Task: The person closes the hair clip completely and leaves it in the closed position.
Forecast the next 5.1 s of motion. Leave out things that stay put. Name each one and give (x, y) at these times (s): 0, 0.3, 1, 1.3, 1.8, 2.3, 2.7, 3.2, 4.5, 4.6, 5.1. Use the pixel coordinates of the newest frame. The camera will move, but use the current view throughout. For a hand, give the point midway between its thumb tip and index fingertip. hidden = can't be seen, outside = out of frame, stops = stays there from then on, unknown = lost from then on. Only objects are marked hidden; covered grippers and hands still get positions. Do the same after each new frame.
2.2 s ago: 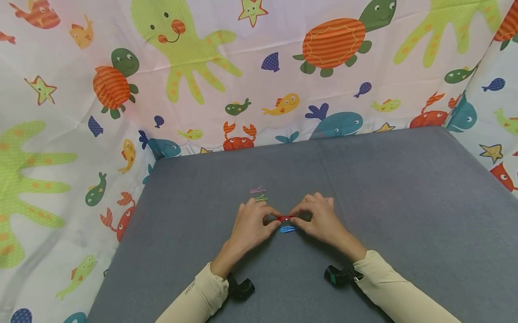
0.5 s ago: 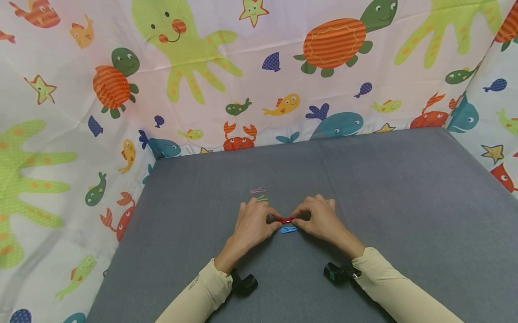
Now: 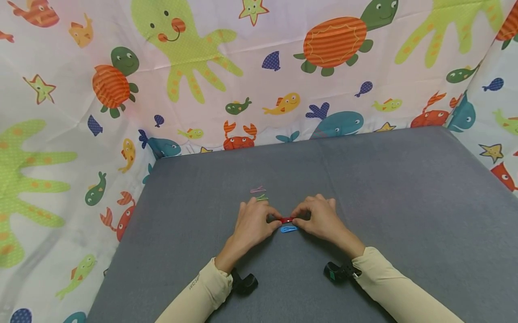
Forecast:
left hand: (284, 221) (284, 221) (284, 220) (283, 214) (273, 208) (266, 208) (262, 211) (261, 217) (258, 222) stops
right hand: (293, 219) (294, 219) (294, 219) (293, 215) (292, 214) (289, 214) (285, 217) (280, 220) (269, 224) stops

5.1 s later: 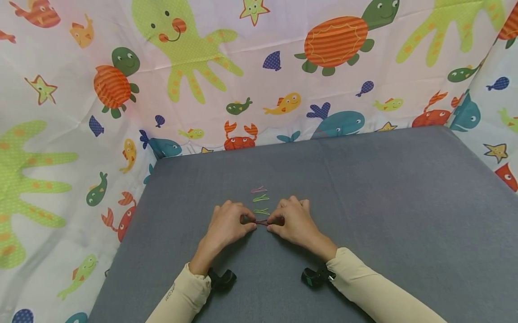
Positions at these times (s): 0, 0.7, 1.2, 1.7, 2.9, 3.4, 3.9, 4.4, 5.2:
red snap hair clip: (261, 223) (261, 222) (263, 221) (269, 216) (277, 204) stops
left hand: (259, 223) (259, 224) (261, 222) (267, 218) (274, 206) (278, 204) stops
right hand: (269, 225) (268, 225) (270, 223) (277, 216) (285, 207) (287, 204) (285, 199) (284, 202) (285, 203)

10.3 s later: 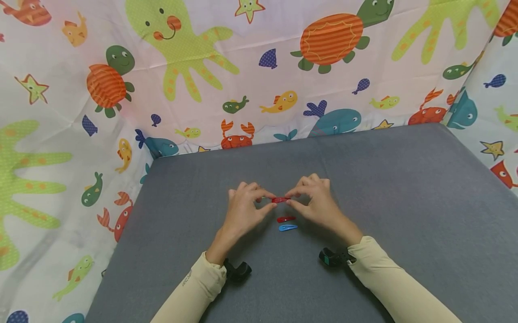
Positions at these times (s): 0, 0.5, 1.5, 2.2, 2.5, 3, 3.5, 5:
red snap hair clip: (280, 199) (281, 201) (281, 207) (281, 210) stops

